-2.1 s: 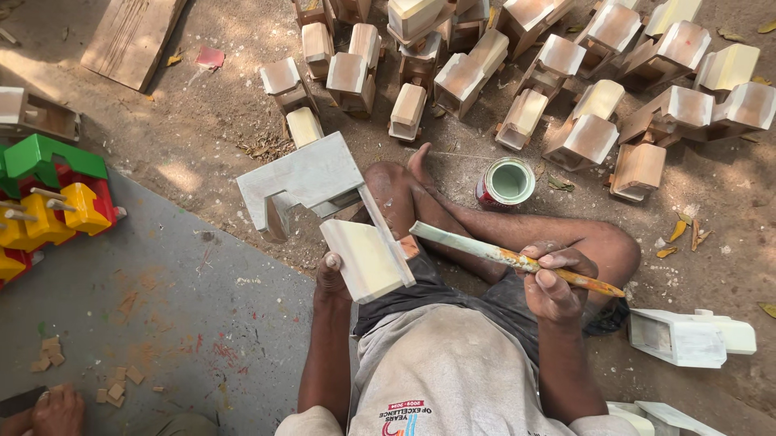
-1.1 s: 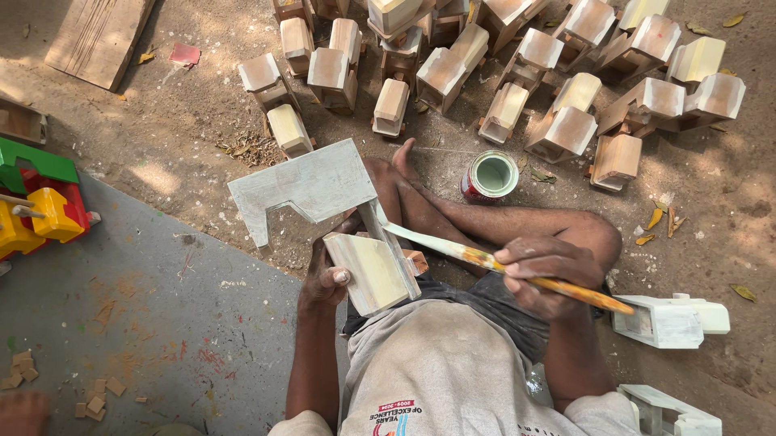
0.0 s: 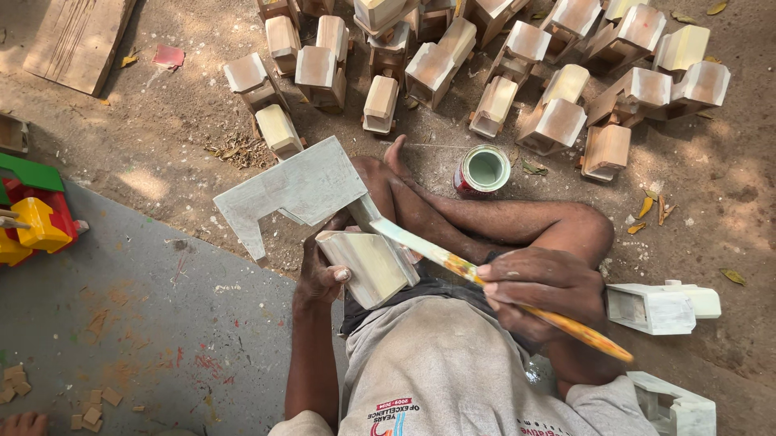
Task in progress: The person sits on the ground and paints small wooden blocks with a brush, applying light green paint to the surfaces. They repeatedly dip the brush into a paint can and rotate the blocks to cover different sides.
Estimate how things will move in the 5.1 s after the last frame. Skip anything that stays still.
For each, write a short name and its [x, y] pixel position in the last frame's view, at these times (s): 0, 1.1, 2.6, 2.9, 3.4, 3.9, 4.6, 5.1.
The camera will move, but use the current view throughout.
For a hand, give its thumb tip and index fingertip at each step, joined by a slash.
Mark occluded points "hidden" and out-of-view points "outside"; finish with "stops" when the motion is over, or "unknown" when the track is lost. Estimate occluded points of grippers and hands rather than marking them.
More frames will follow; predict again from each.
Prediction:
partly painted wooden toy truck: [327, 223] [317, 225] [318, 210] [318, 210] [323, 203] [326, 198] [338, 192] [336, 191]
orange-handled paintbrush: [487, 282] [487, 321] [471, 287] [500, 298] [485, 286] [472, 253] [510, 306] [519, 307]
left hand: [348, 276]/[353, 209] [345, 281]/[344, 215] [349, 267]/[346, 199] [352, 268]/[345, 202] [354, 255]/[348, 205] [361, 251]/[350, 194] [373, 238]/[348, 191] [370, 235]/[347, 189]
right hand: [494, 291]/[498, 287] [491, 329]/[494, 325] [478, 299]/[477, 291] [502, 311]/[504, 302] [496, 306]/[498, 297] [485, 274]/[484, 262] [509, 323]/[504, 306] [514, 326]/[508, 307]

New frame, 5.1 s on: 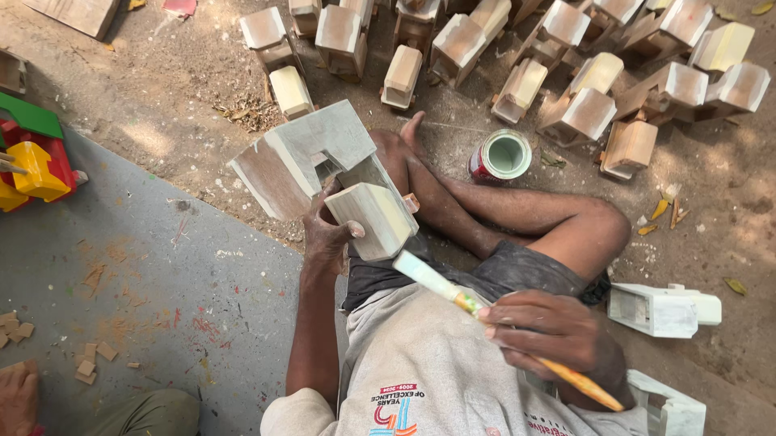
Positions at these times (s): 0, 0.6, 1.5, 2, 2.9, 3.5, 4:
partly painted wooden toy truck: [332, 180] [327, 180] [338, 214] [373, 206] [471, 176] [489, 208] [465, 178]
orange-handled paintbrush: [500, 325] [464, 288] [497, 243] [445, 175] [582, 114] [603, 108] [635, 115]
left hand: [360, 231]/[345, 178] [354, 229]/[345, 183] [358, 252]/[350, 218] [398, 248]/[381, 213] [376, 239]/[341, 133] [447, 250]/[489, 96] [453, 187]/[430, 96]
right hand: [492, 343]/[489, 324] [471, 317]/[469, 301] [499, 257]/[500, 246] [400, 243]/[416, 214] [498, 175]/[502, 180] [525, 201]/[535, 199] [555, 188]/[581, 160]

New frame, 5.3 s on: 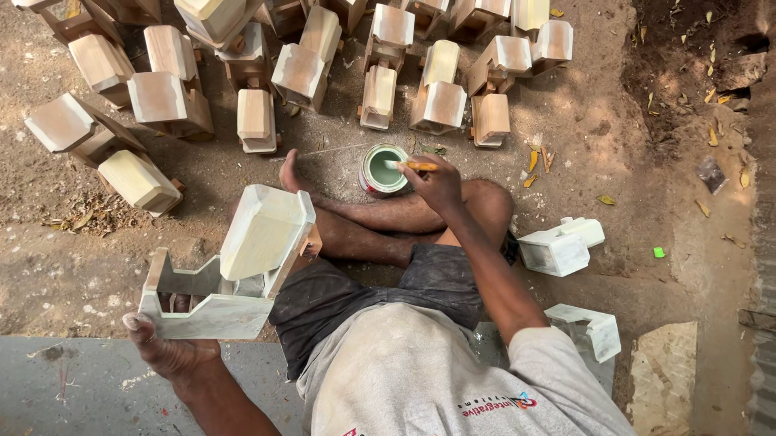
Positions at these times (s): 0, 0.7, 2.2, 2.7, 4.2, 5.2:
partly painted wooden toy truck: [236, 269] [246, 260] [268, 266] [269, 258] [269, 264] [263, 260]
orange-handled paintbrush: [411, 165] [400, 163] [494, 185] [458, 273] [422, 283] [401, 325]
left hand: [143, 320]/[162, 274] [157, 308]/[171, 267] [176, 314]/[192, 286] [174, 307]/[182, 274] [171, 309]/[181, 280] [167, 309]/[180, 278]
right hand: [400, 170]/[408, 161] [387, 165]/[393, 159] [484, 191]/[488, 179] [469, 274]/[476, 264] [425, 289]/[431, 280] [400, 342]/[409, 336]

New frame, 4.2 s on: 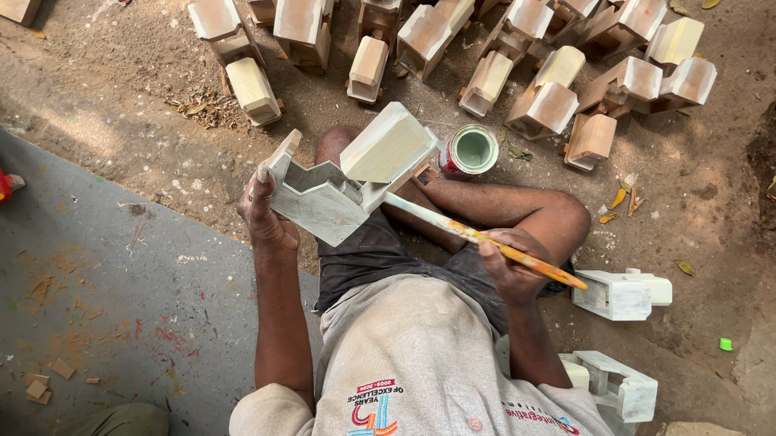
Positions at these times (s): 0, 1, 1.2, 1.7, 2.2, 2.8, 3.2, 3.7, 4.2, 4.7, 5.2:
partly painted wooden toy truck: [348, 177] [345, 172] [346, 169] [343, 169] [343, 171] [343, 171] [344, 171] [343, 169] [342, 170] [334, 174] [331, 171]
orange-handled paintbrush: [483, 240] [454, 263] [444, 273] [435, 270] [518, 235] [506, 173] [534, 154] [570, 135] [603, 129] [506, 146] [495, 144]
left hand: [263, 177]/[271, 164] [260, 175]/[271, 162] [259, 171]/[270, 160] [260, 171]/[270, 162] [261, 171]/[271, 158] [270, 168]/[264, 151] [271, 167]/[265, 150] [270, 165]/[267, 148] [271, 174]/[268, 155] [261, 178]/[261, 169] [259, 177]/[258, 171]
right hand: [483, 246]/[492, 240] [448, 280]/[460, 275] [446, 279]/[457, 272] [432, 290]/[445, 282] [519, 244]/[533, 236] [486, 187]/[496, 166] [504, 164]/[519, 149] [543, 140]/[560, 125] [591, 129]/[603, 123] [499, 146]/[505, 143] [481, 140]/[489, 140]

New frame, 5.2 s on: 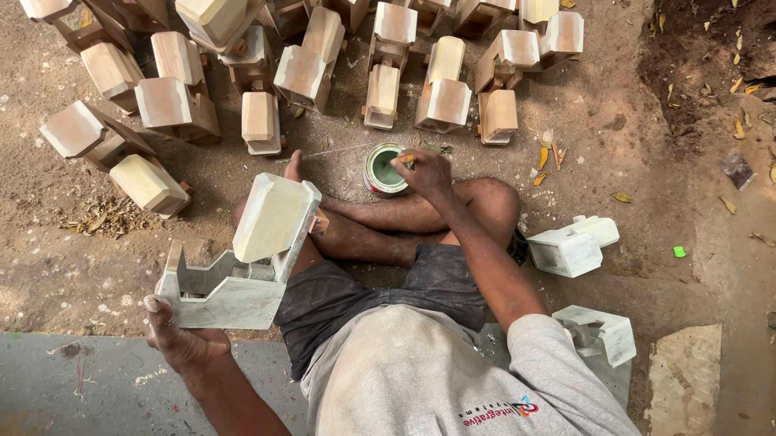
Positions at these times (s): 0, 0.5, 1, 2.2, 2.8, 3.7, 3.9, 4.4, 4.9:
partly painted wooden toy truck: [242, 258] [244, 264] [257, 268] [267, 274] [262, 279] [264, 281] [264, 281] [264, 285] [265, 289]
orange-handled paintbrush: [401, 161] [426, 160] [457, 172] [451, 264] [436, 262] [416, 279] [429, 259] [450, 251] [464, 249]
left hand: [158, 306]/[165, 287] [163, 316]/[167, 294] [173, 319]/[175, 291] [177, 319]/[178, 284] [173, 320]/[173, 289] [177, 321]/[174, 288] [178, 320]/[174, 287] [181, 323]/[176, 289] [184, 322]/[176, 291]
right hand: [387, 163]/[395, 159] [420, 158]/[426, 162] [452, 174]/[454, 171] [455, 267]/[461, 255] [425, 269]/[428, 255] [407, 287]/[407, 272] [417, 270]/[415, 254] [434, 261]/[434, 247] [452, 251]/[457, 240]

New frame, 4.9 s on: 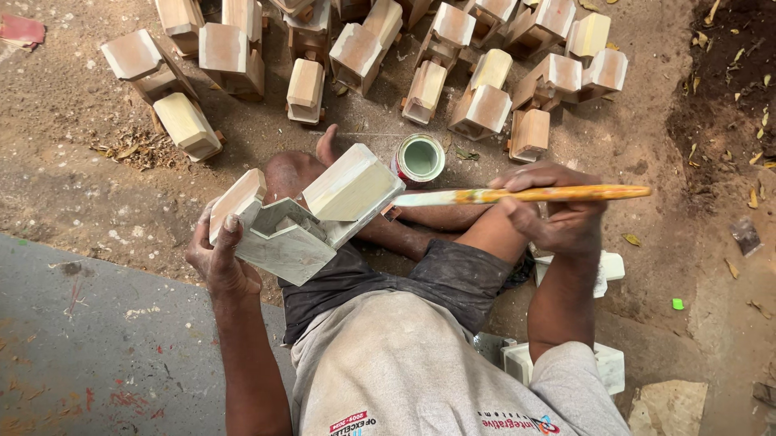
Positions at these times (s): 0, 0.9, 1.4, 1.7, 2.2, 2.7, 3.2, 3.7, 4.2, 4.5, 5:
partly painted wooden toy truck: [307, 216] [319, 222] [321, 223] [320, 224] [317, 225] [314, 224] [313, 225] [312, 225] stops
orange-handled paintbrush: [519, 195] [462, 207] [467, 210] [476, 219] [480, 226] [445, 245] [437, 243] [438, 241] [470, 256] [467, 274] [456, 280]
left hand: [233, 222]/[224, 199] [258, 224]/[235, 196] [261, 224]/[238, 197] [254, 224]/[236, 198] [251, 225]/[235, 201] [248, 223]/[232, 202] [247, 223]/[231, 203] [242, 225]/[229, 205] [241, 228]/[227, 209] [234, 224]/[228, 207] [234, 224]/[228, 207]
right hand: [506, 196]/[514, 185] [450, 219]/[451, 199] [456, 220]/[460, 202] [464, 222]/[472, 207] [466, 225]/[476, 216] [445, 243]/[449, 236] [443, 243]/[448, 235] [445, 239]/[447, 234] [474, 258]/[477, 252] [475, 284]/[484, 279] [465, 289]/[470, 285]

